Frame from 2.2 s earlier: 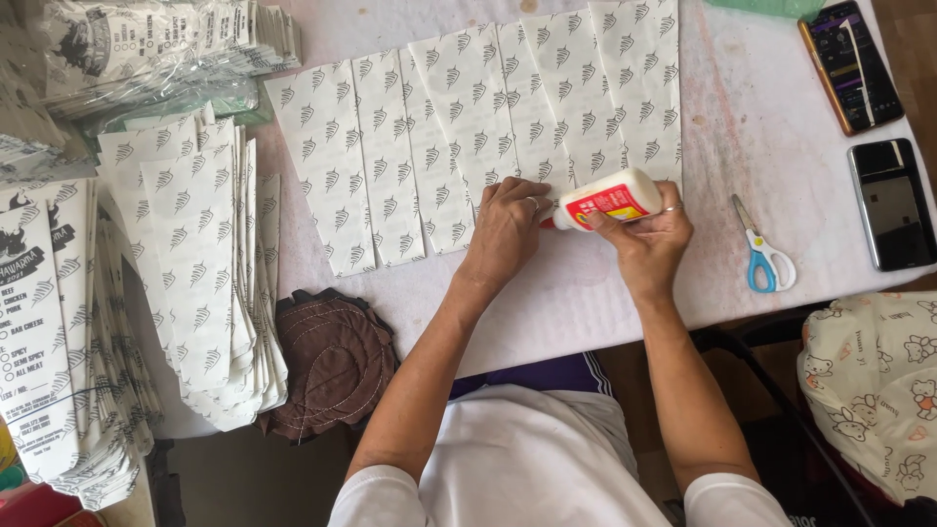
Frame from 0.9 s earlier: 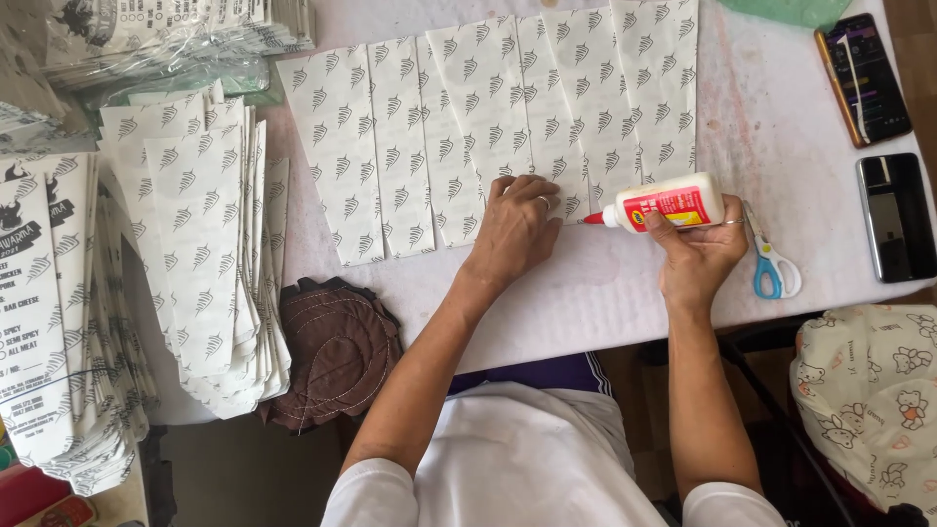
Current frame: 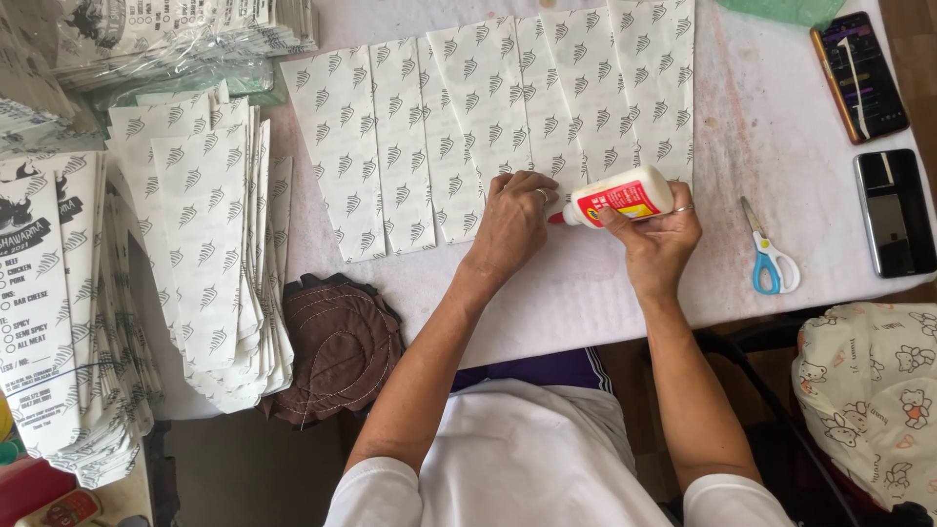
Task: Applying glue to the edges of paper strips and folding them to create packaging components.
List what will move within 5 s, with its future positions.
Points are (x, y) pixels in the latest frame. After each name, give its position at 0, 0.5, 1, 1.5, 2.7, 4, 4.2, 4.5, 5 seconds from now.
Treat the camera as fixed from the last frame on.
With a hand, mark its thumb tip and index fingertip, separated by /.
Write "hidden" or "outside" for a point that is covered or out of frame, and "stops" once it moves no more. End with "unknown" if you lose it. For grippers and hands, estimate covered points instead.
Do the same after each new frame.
white glue bottle with red nozzle: (616, 199) (731, 201) (687, 198) (679, 198) (648, 196) (563, 201) (587, 200) (596, 196) (625, 189)
left hand: (537, 199)/(554, 197) (551, 200)/(575, 195) (586, 199)/(599, 198) (586, 201)/(600, 199) (517, 232)/(519, 205) (508, 212)/(523, 201) (502, 207)/(519, 201) (499, 203)/(519, 201) (495, 199)/(508, 200)
right hand: (599, 211)/(644, 189) (710, 204)/(758, 204) (668, 204)/(721, 192) (656, 207)/(708, 193) (630, 205)/(680, 186) (549, 218)/(585, 192) (571, 213)/(611, 191) (579, 206)/(617, 183) (605, 198)/(650, 177)

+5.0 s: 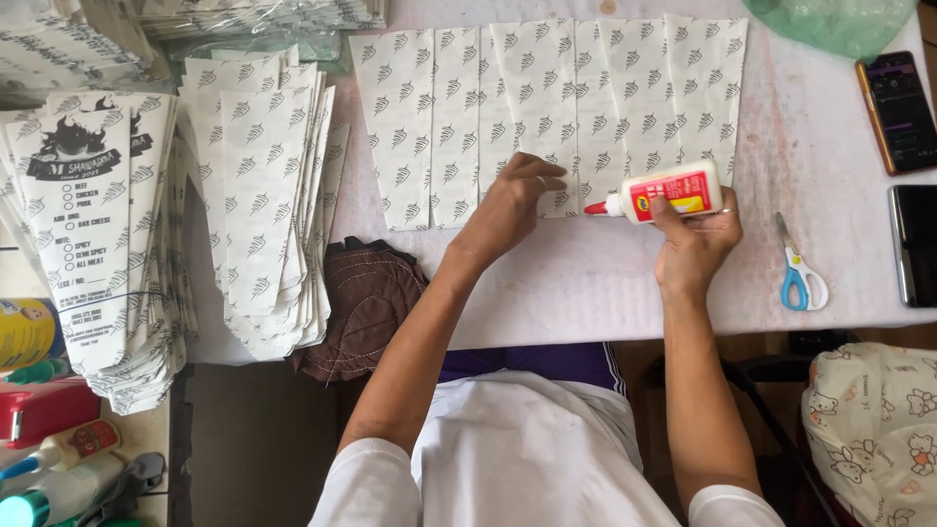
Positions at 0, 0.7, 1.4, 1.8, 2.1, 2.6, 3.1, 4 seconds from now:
white glue bottle with red nozzle: (666, 193) (547, 195) (551, 194) (589, 195) (555, 194) (603, 189) (498, 195) (485, 194)
left hand: (541, 187)/(553, 190) (506, 236)/(502, 204) (499, 207)/(505, 197) (491, 197)/(503, 198) (491, 197)/(505, 196) (454, 197)/(462, 194) (450, 244)/(444, 213) (437, 208)/(446, 207)
right hand: (646, 199)/(693, 184) (533, 213)/(567, 189) (537, 211)/(572, 185) (572, 207)/(607, 183) (541, 206)/(575, 183) (587, 193)/(623, 172) (484, 212)/(514, 187) (473, 210)/(504, 186)

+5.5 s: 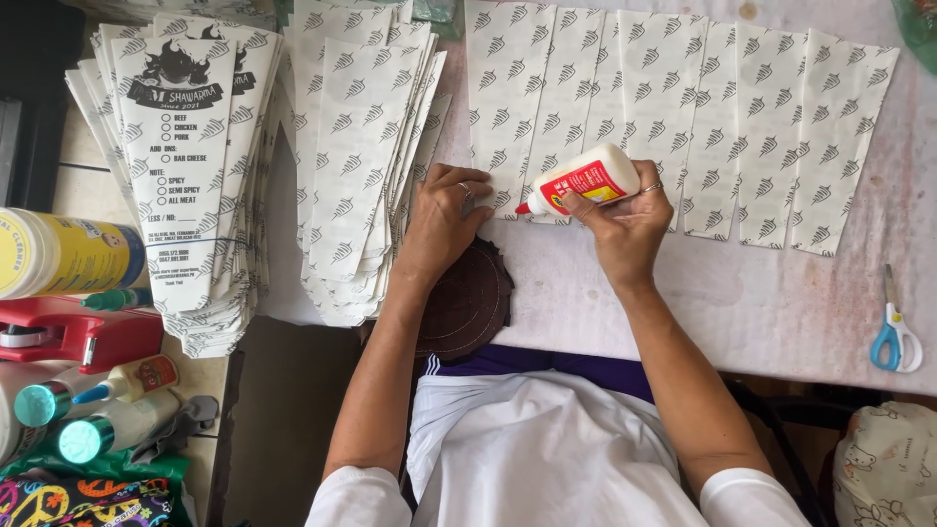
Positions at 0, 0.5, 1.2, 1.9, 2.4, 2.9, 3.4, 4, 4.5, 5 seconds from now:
white glue bottle with red nozzle: (586, 183) (540, 187) (719, 286) (760, 329) stops
patterned white paper sleeve: (840, 143) (840, 143) (840, 143) (855, 138) (863, 134) (868, 134) (860, 136) (873, 132) (891, 131) (899, 132)
left hand: (489, 214)/(490, 193) (469, 196)/(490, 196) (479, 186)/(505, 186) (804, 247)/(820, 241) (807, 245)/(814, 236) (818, 242)/(813, 242) (801, 232)/(794, 229) (791, 230)/(793, 218) (791, 231)/(795, 219) (804, 232)/(811, 224)
right hand: (564, 198)/(602, 173) (526, 202)/(562, 178) (722, 287)/(740, 254) (859, 262)/(871, 241) (860, 256)/(866, 244) (857, 247)/(854, 247) (851, 240)/(860, 243) (848, 238)/(873, 228) (841, 235)/(878, 227) (887, 222)/(912, 208)

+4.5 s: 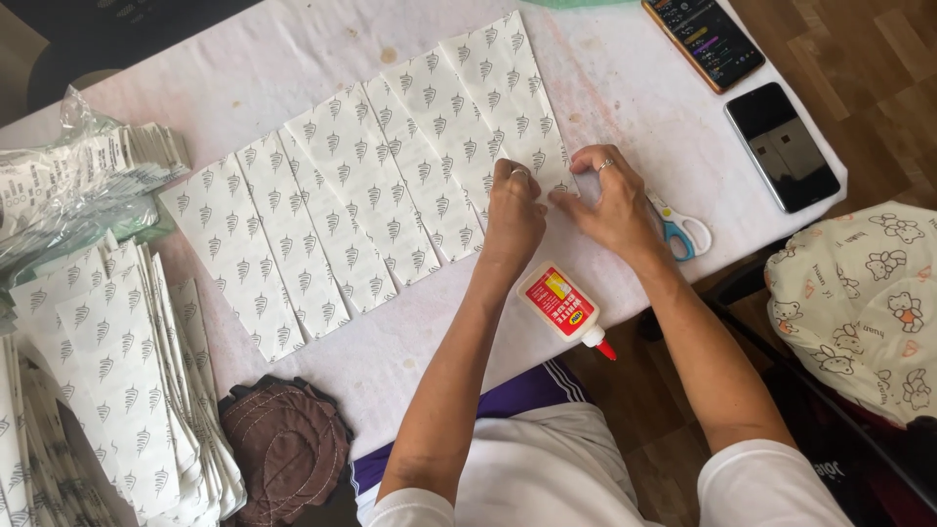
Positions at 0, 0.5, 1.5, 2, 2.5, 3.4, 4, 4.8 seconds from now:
left hand: (542, 204)/(536, 194) (542, 205)/(543, 195) (504, 244)/(504, 227) (505, 241)/(500, 233) (505, 235)/(498, 236) (499, 230)/(496, 227) (506, 226)/(494, 222) (461, 239)/(457, 225)
right hand: (563, 194)/(577, 175) (597, 157)/(597, 140) (552, 204)/(545, 180) (529, 226)/(525, 221) (526, 225)/(527, 218) (522, 218)/(528, 210) (524, 215)/(519, 199) (639, 55)/(690, 3)

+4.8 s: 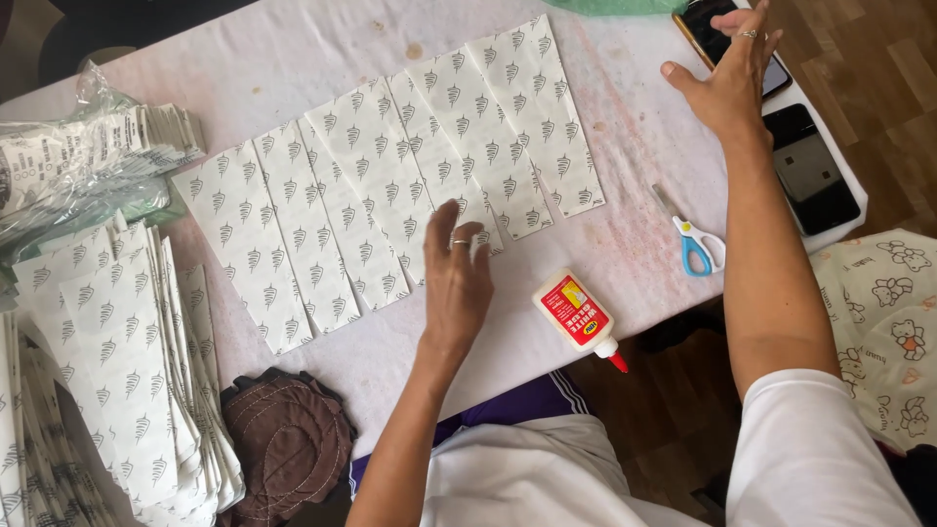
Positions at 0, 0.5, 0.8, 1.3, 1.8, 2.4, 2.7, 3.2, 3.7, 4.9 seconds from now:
left hand: (481, 240)/(478, 226) (479, 253)/(479, 242) (478, 259)/(472, 244) (480, 261)/(472, 258) (474, 248)/(470, 255) (470, 253)/(460, 241) (484, 246)/(463, 236) (416, 287)/(411, 273) (419, 287)/(416, 287) (418, 277)/(412, 268)
right hand: (671, 64)/(727, 15) (572, 163)/(592, 120) (510, 242)/(497, 219) (508, 250)/(505, 242) (502, 240)/(507, 239) (503, 237)/(494, 227) (505, 238)/(492, 225) (456, 274)/(438, 261) (452, 274)/(453, 272) (446, 266)/(430, 253)

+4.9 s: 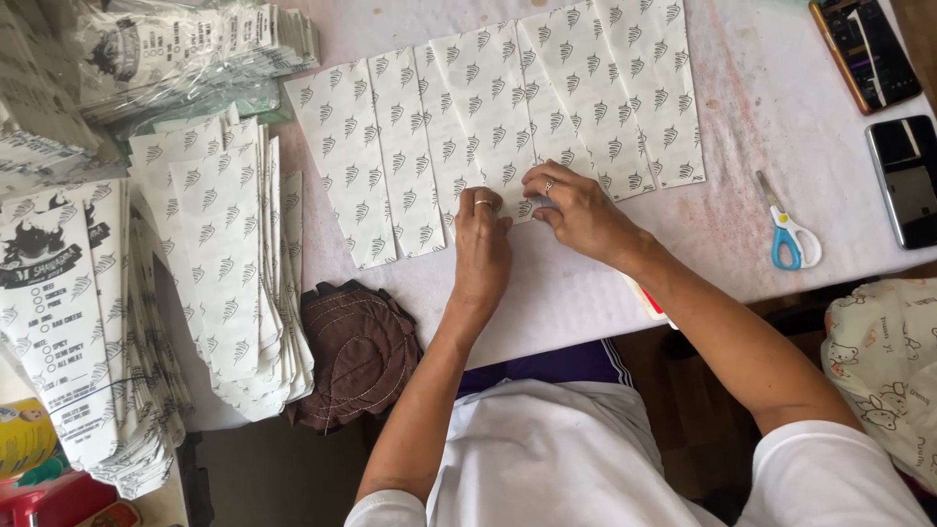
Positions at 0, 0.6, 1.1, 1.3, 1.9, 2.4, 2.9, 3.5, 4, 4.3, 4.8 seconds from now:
left hand: (504, 219)/(500, 209) (458, 244)/(455, 241) (456, 233)/(451, 237) (454, 232)/(447, 230) (465, 230)/(452, 223) (407, 263)/(403, 253) (404, 258)/(399, 259) (402, 251)/(390, 245) (417, 243)/(391, 235) (368, 255)/(366, 242) (356, 270)/(350, 271)
right hand: (535, 212)/(524, 197) (491, 238)/(485, 230) (480, 227)/(488, 229) (476, 226)/(482, 219) (485, 226)/(477, 214) (435, 252)/(429, 243) (432, 247)/(435, 246) (420, 245)/(431, 232) (430, 241)/(428, 230) (413, 244)/(403, 231) (380, 266)/(384, 262)

